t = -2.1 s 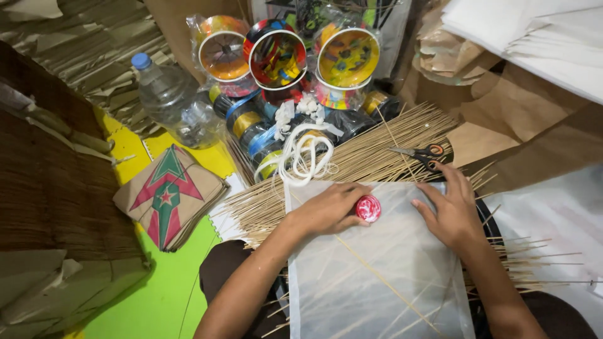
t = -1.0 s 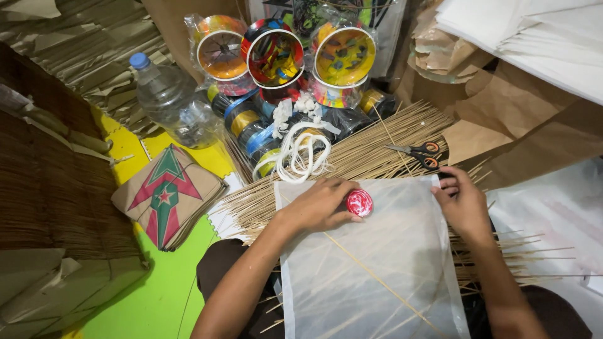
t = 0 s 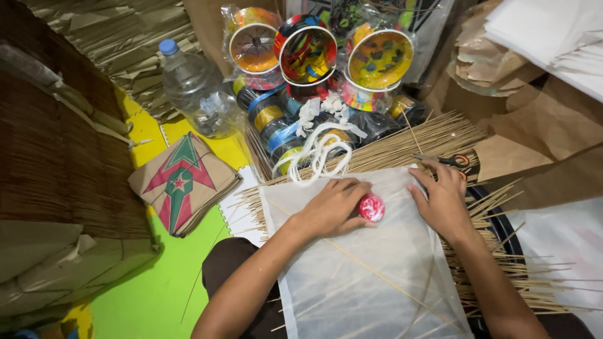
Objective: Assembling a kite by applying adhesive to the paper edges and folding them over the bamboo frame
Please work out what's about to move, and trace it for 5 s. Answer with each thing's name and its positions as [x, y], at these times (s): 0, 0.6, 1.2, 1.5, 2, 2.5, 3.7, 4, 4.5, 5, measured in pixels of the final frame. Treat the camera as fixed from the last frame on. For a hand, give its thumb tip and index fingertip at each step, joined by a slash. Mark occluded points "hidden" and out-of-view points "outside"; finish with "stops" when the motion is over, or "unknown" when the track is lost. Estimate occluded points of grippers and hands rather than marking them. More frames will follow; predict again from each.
left hand: [372, 226]/[370, 191] [379, 215]/[372, 185] [380, 219]/[378, 184] [378, 219]/[379, 185] [377, 221]/[381, 188] [375, 214]/[374, 183] [375, 210]/[369, 190] [379, 207]/[366, 189] [380, 208]/[369, 186] [379, 213]/[371, 188]
right hand: [410, 188]/[409, 173] [380, 222]/[379, 199] [368, 224]/[371, 195] [367, 225]/[368, 201] [370, 228]/[367, 209] [364, 227]/[362, 207] [370, 233]/[371, 214] [383, 215]/[381, 200] [381, 210]/[382, 194] [389, 206]/[387, 197]

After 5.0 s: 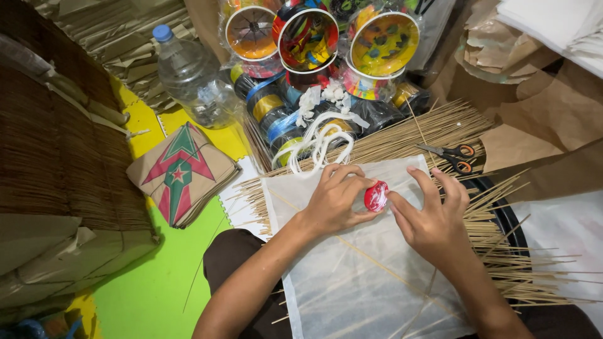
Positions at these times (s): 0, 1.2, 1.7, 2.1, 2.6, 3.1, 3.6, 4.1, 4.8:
small red cap of glue: [376, 197] [374, 200] [370, 195] [364, 202] [365, 203] [364, 200] [369, 195] [369, 197] [364, 193]
left hand: [381, 207]/[373, 181] [379, 213]/[375, 190] [374, 211]/[368, 182] [367, 222]/[363, 187] [365, 221]/[361, 189] [369, 220]/[363, 183] [375, 212]/[367, 182] [377, 213]/[369, 188] [368, 208]/[362, 181]
right hand: [391, 200]/[389, 191] [389, 212]/[380, 201] [396, 210]/[390, 196] [404, 180]/[399, 170] [405, 174]/[404, 163] [408, 179]/[400, 165] [388, 206]/[384, 196] [385, 206]/[381, 198] [408, 189]/[400, 181]

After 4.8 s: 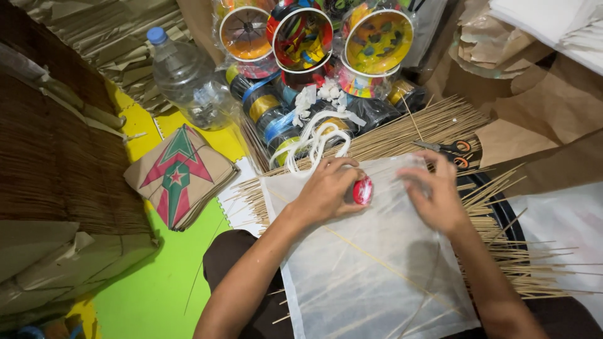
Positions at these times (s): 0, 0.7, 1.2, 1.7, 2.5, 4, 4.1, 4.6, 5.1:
left hand: [367, 206]/[360, 180] [363, 212]/[354, 180] [363, 212]/[355, 183] [376, 208]/[364, 176] [378, 206]/[364, 177] [362, 216]/[357, 186] stops
right hand: [407, 187]/[398, 179] [407, 173]/[410, 157] [413, 172]/[415, 157] [384, 204]/[378, 193] [383, 202]/[376, 195] [386, 178]/[386, 166] [387, 178]/[387, 170] [390, 179]/[390, 164] [414, 173]/[410, 160]

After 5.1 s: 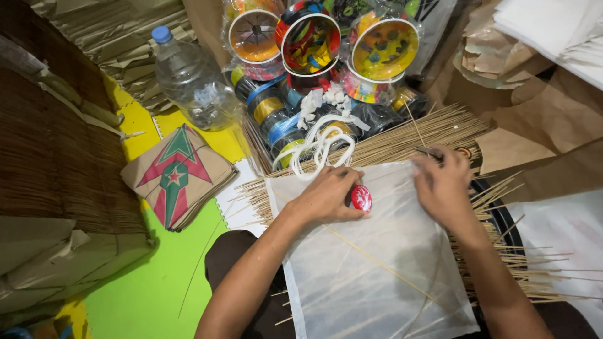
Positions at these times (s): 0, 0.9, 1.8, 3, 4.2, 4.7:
right hand: [416, 176]/[412, 162] [416, 157]/[419, 155] [420, 168]/[416, 158] [422, 166]/[424, 151] [392, 180]/[391, 162] [400, 180]/[400, 163]

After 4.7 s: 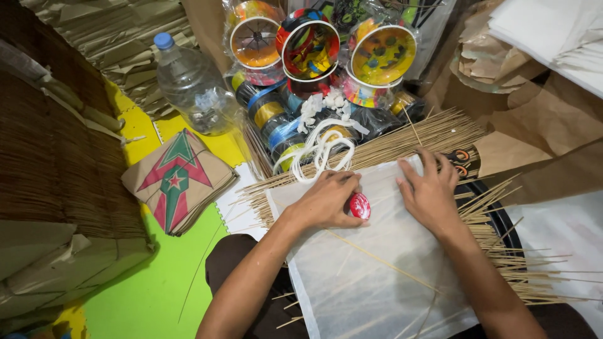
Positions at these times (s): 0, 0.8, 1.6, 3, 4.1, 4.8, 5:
small red cap of glue: [359, 206] [359, 208] [366, 191] [365, 198] [355, 204] stops
left hand: [364, 227]/[356, 193] [361, 224]/[355, 194] [372, 208]/[363, 178] [370, 214]/[361, 185] [357, 221]/[352, 190] stops
right hand: [399, 182]/[399, 165] [407, 181]/[414, 164] [383, 205]/[384, 191] [380, 209]/[371, 205] [375, 182]/[375, 172] [370, 189]/[365, 175] [382, 183]/[378, 171]

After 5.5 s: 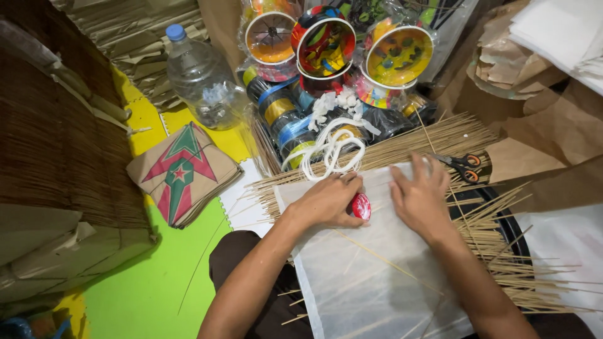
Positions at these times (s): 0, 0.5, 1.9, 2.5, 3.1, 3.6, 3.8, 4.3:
small red cap of glue: [361, 207] [359, 209] [361, 214] [372, 213] [382, 229] [378, 231] stops
white paper kite with bamboo frame: [378, 256] [378, 256] [371, 256] [366, 256] [389, 270] [393, 271] stops
left hand: [362, 225]/[357, 191] [362, 225]/[356, 193] [362, 234]/[359, 201] [375, 233]/[371, 201] [384, 253]/[380, 216] [381, 252]/[377, 218] stops
right hand: [391, 184]/[390, 172] [399, 183]/[391, 172] [419, 177]/[427, 148] [416, 183]/[426, 152] [459, 204]/[467, 178] [426, 212]/[411, 193] [425, 206]/[410, 185] [421, 199]/[407, 176]

